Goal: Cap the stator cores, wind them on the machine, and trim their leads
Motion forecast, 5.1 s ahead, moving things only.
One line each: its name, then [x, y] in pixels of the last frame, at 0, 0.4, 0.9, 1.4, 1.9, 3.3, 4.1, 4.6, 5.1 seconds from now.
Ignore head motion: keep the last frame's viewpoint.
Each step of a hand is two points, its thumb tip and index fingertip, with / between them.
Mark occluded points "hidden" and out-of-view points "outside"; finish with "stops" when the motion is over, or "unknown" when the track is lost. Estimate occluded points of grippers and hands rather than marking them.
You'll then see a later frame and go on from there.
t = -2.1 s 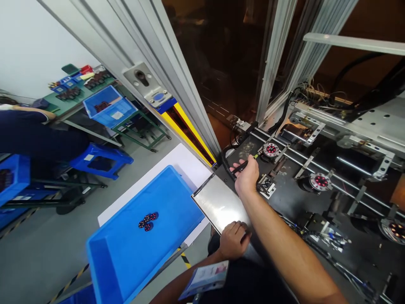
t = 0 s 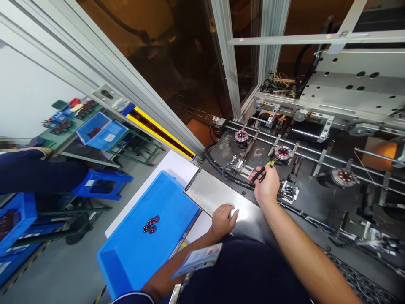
green and black wire cutters: [265, 171] [302, 212] [327, 201] [333, 202] outside [252, 226] [255, 221] stops
left hand: [237, 210]/[234, 210] [236, 210]/[234, 210] [237, 210]/[234, 210] [237, 210]/[234, 210] [238, 211]/[234, 210] [250, 228]/[249, 240] [230, 150]/[230, 138] [242, 139]/[244, 132] [242, 140]/[243, 135]
right hand: [267, 160]/[261, 163] [303, 215]/[294, 196] [332, 204]/[324, 198] [333, 204]/[328, 200] outside [247, 234]/[250, 225] [294, 163]/[293, 155] [281, 158]/[281, 152] [279, 157]/[278, 151]

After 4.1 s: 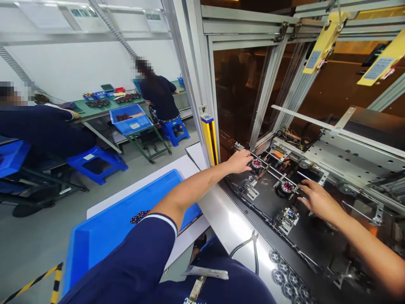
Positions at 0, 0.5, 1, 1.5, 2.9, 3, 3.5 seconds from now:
left hand: [249, 170]/[252, 162] [257, 167]/[259, 162] [256, 167]/[257, 164] unknown
right hand: [296, 197]/[296, 190] [284, 192]/[285, 188] [283, 191]/[283, 186] [284, 185]/[285, 181] [400, 274]/[404, 270] [394, 273]/[397, 268] [391, 273]/[393, 268]

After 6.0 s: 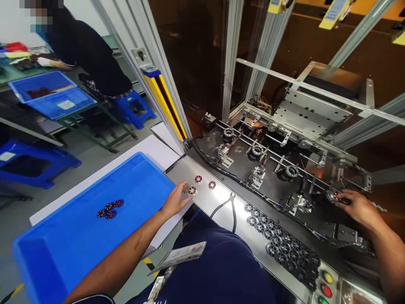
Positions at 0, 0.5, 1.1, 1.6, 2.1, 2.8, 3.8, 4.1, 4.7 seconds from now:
red wound stator: [198, 179] [198, 179] [198, 179] [198, 179] [198, 179] [198, 179] [205, 191] [206, 199] [195, 175]
copper wound stator: [333, 196] [334, 196] [209, 208] [205, 203] stops
black marker pen: [176, 162] [176, 162] [170, 164] [172, 164] [220, 232] [243, 239] [243, 227] [239, 226] [252, 234]
black marker cap: hidden hidden hidden hidden [198, 231] [186, 181] [188, 181] [190, 186] [192, 173]
left hand: [191, 195]/[189, 183] [191, 195]/[188, 177] [170, 167]/[167, 163] [174, 167]/[170, 163] [209, 240]/[207, 235] [195, 187]/[190, 188] [200, 199]/[194, 184] [201, 209]/[195, 192] [201, 173]/[199, 170]
right hand: [340, 185]/[338, 191] [337, 186]/[339, 191] [205, 214]/[207, 209] [208, 212]/[207, 206] [206, 232]/[204, 233] [238, 241]/[235, 234] [228, 218]/[226, 213] [225, 217]/[222, 213] [238, 225]/[236, 222]

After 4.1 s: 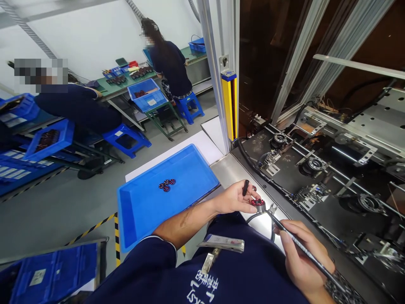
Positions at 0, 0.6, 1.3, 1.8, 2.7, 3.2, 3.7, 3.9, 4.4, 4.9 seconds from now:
red wound stator: [259, 204] [239, 176] stops
red wound stator: [253, 189] [253, 189] [261, 197] [270, 212] [250, 188] stops
copper wound stator: [232, 189] [232, 189] [232, 189] [232, 189] [232, 189] [231, 186] [255, 210] [256, 212] [236, 186] [235, 186]
black marker pen: [304, 250] [316, 264] [320, 263] [312, 254] [308, 253] [304, 252] [297, 250] [297, 249] [300, 251] [305, 257]
black marker cap: [246, 187] [237, 172] [252, 185] [258, 196] [223, 183] [222, 182] [240, 195] [241, 196] [230, 184] [235, 191]
left hand: [258, 214]/[248, 194] [246, 175]/[244, 171] [266, 205]/[257, 191] [273, 226]/[261, 203] [229, 194]/[230, 181] [237, 191]/[228, 185] [253, 221]/[243, 200] [254, 223]/[244, 202] [239, 193]/[232, 186] [248, 214]/[243, 204]
right hand: [281, 231]/[281, 226] [294, 245]/[292, 241] [294, 243]/[296, 238] [289, 238]/[290, 233] [291, 238]/[291, 234] [285, 236]/[285, 232] [276, 236]/[276, 229] [276, 234]/[275, 228] [282, 238]/[281, 233] [285, 242]/[284, 237]

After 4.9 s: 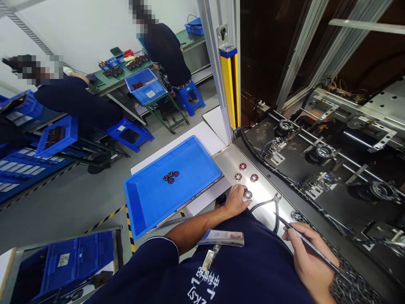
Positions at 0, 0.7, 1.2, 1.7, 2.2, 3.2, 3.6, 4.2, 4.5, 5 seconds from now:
copper wound stator: [247, 194] [265, 210] [264, 210] [246, 188] stops
black marker pen: [311, 246] [307, 249] [306, 250] [310, 245] [304, 236] [223, 152] [224, 148] [224, 153] stops
black marker cap: [238, 181] [250, 197] [249, 197] [255, 202] [262, 207] hidden hidden hidden hidden hidden
grey unwound stator core with black caps: hidden hidden hidden hidden hidden hidden [307, 240] [289, 228] [286, 214] [289, 212]
left hand: [252, 203]/[247, 194] [268, 221]/[253, 201] [267, 221]/[252, 203] [255, 200]/[251, 193] [266, 213]/[266, 208] [225, 156]/[223, 153] [224, 150]/[221, 148] [276, 203]/[273, 193] [289, 208]/[292, 204] [285, 204]/[294, 214]
right hand: [290, 231]/[289, 226] [287, 235]/[287, 228] [287, 235]/[286, 232] [291, 230]/[293, 228] [294, 230]/[290, 224] [307, 233]/[309, 229] [302, 241]/[304, 236] [287, 229]/[290, 226] [287, 222]/[294, 212] [288, 219]/[294, 212]

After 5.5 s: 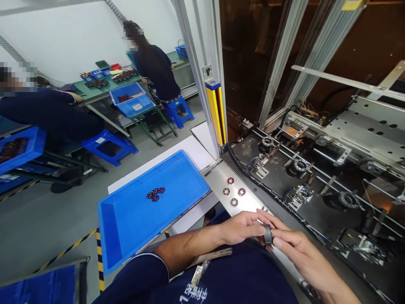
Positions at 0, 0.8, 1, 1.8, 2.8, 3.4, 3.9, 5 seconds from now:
grey unwound stator core with black caps: [267, 234] [266, 140] stops
grey unwound stator core with black caps: hidden hidden hidden hidden [285, 227] [274, 231] [271, 229] [299, 165]
left hand: [265, 232]/[271, 230] [228, 183]/[228, 177] [229, 183]/[228, 177] [229, 184]/[230, 180] [239, 190]/[239, 183] [271, 229]/[270, 222] [267, 226]/[272, 221] [264, 208]/[261, 206]
right hand: [270, 239]/[270, 255] [264, 141]/[264, 139] [264, 142]/[264, 140] [262, 144]/[265, 144] [288, 233]/[283, 224] [274, 236]/[273, 230] [274, 238]/[271, 228] [296, 166]/[295, 162]

